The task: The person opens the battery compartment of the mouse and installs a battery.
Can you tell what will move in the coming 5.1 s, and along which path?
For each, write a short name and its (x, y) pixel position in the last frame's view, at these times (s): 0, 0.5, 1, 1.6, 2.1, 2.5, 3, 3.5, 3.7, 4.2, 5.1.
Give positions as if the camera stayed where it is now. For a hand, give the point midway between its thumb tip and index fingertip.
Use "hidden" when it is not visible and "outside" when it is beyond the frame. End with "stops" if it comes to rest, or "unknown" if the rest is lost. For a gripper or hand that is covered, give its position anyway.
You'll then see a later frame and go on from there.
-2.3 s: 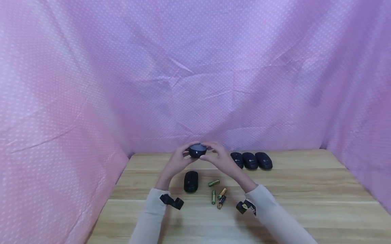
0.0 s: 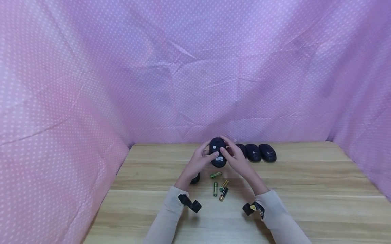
grey and black wireless mouse: (218, 152) (218, 152) (219, 152) (218, 154) (218, 156) (216, 157) (210, 153) (207, 151) (206, 151) (203, 149) (203, 149)
black battery cover: (219, 142) (219, 142) (220, 141) (221, 142) (222, 142) (223, 142) (233, 144) (235, 157) (234, 163) (234, 172) (236, 173)
left hand: (215, 146) (215, 146) (215, 145) (216, 147) (217, 150) (215, 151) (207, 147) (204, 145) (203, 144) (201, 144) (199, 144)
right hand: (220, 143) (219, 142) (220, 142) (220, 143) (224, 143) (225, 144) (234, 145) (236, 159) (235, 165) (234, 173) (237, 173)

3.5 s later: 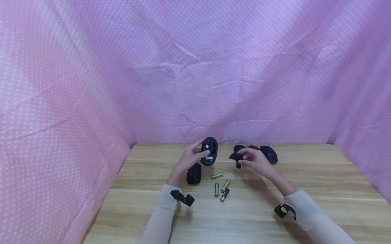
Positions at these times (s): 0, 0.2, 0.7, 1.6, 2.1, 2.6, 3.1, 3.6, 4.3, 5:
black battery cover: (237, 158) (236, 164) (236, 173) stops
gold and green AA battery: (225, 186) (225, 186) (225, 186) (225, 186) (225, 186) (225, 186) (225, 186) (226, 187) (224, 185) (224, 158)
right hand: (238, 159) (237, 165) (236, 174) (238, 174) (239, 175) (235, 172) (226, 183) (225, 188) (225, 184) (223, 162)

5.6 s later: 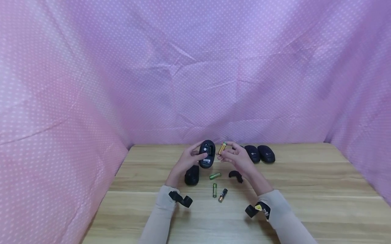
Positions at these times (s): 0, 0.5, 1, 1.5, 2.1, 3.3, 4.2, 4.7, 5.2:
grey and black wireless mouse: (206, 154) (209, 155) (210, 155) (211, 157) (213, 159) (214, 156) (217, 160) (218, 161) (215, 158)
gold and green AA battery: (222, 148) (223, 149) (220, 151) (220, 152) (220, 152) (219, 154) (221, 158) (222, 159) (219, 155)
left hand: (205, 148) (207, 149) (208, 149) (210, 151) (213, 153) (213, 151) (217, 154) (217, 155) (213, 152)
right hand: (220, 148) (221, 149) (219, 152) (220, 152) (219, 152) (218, 150) (221, 153) (222, 155) (226, 156)

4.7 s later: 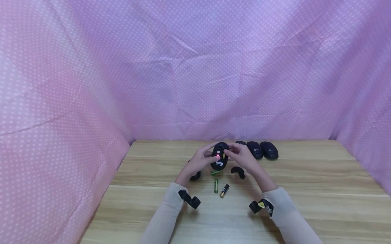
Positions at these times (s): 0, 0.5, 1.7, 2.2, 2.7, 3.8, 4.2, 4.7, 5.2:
black battery cover: (238, 171) (238, 171) (237, 171) (235, 174) (233, 174) (231, 139) (229, 139) stops
right hand: (224, 150) (228, 152) (236, 173) (237, 175) (234, 175) (232, 140) (229, 143) stops

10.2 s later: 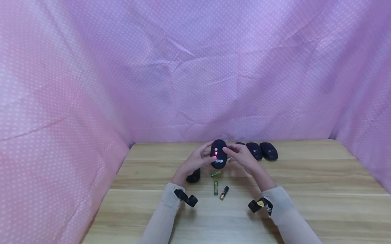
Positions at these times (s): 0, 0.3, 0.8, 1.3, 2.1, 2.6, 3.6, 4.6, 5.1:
grey and black wireless mouse: (219, 154) (218, 154) (216, 152) (217, 149) (216, 148) (214, 147) (190, 154) (172, 165) (172, 168)
left hand: (215, 150) (212, 151) (211, 152) (210, 150) (213, 150) (211, 148) (187, 155) (169, 167) (168, 169)
right hand: (222, 148) (222, 151) (222, 150) (221, 148) (219, 150) (217, 149) (192, 157) (173, 167) (173, 170)

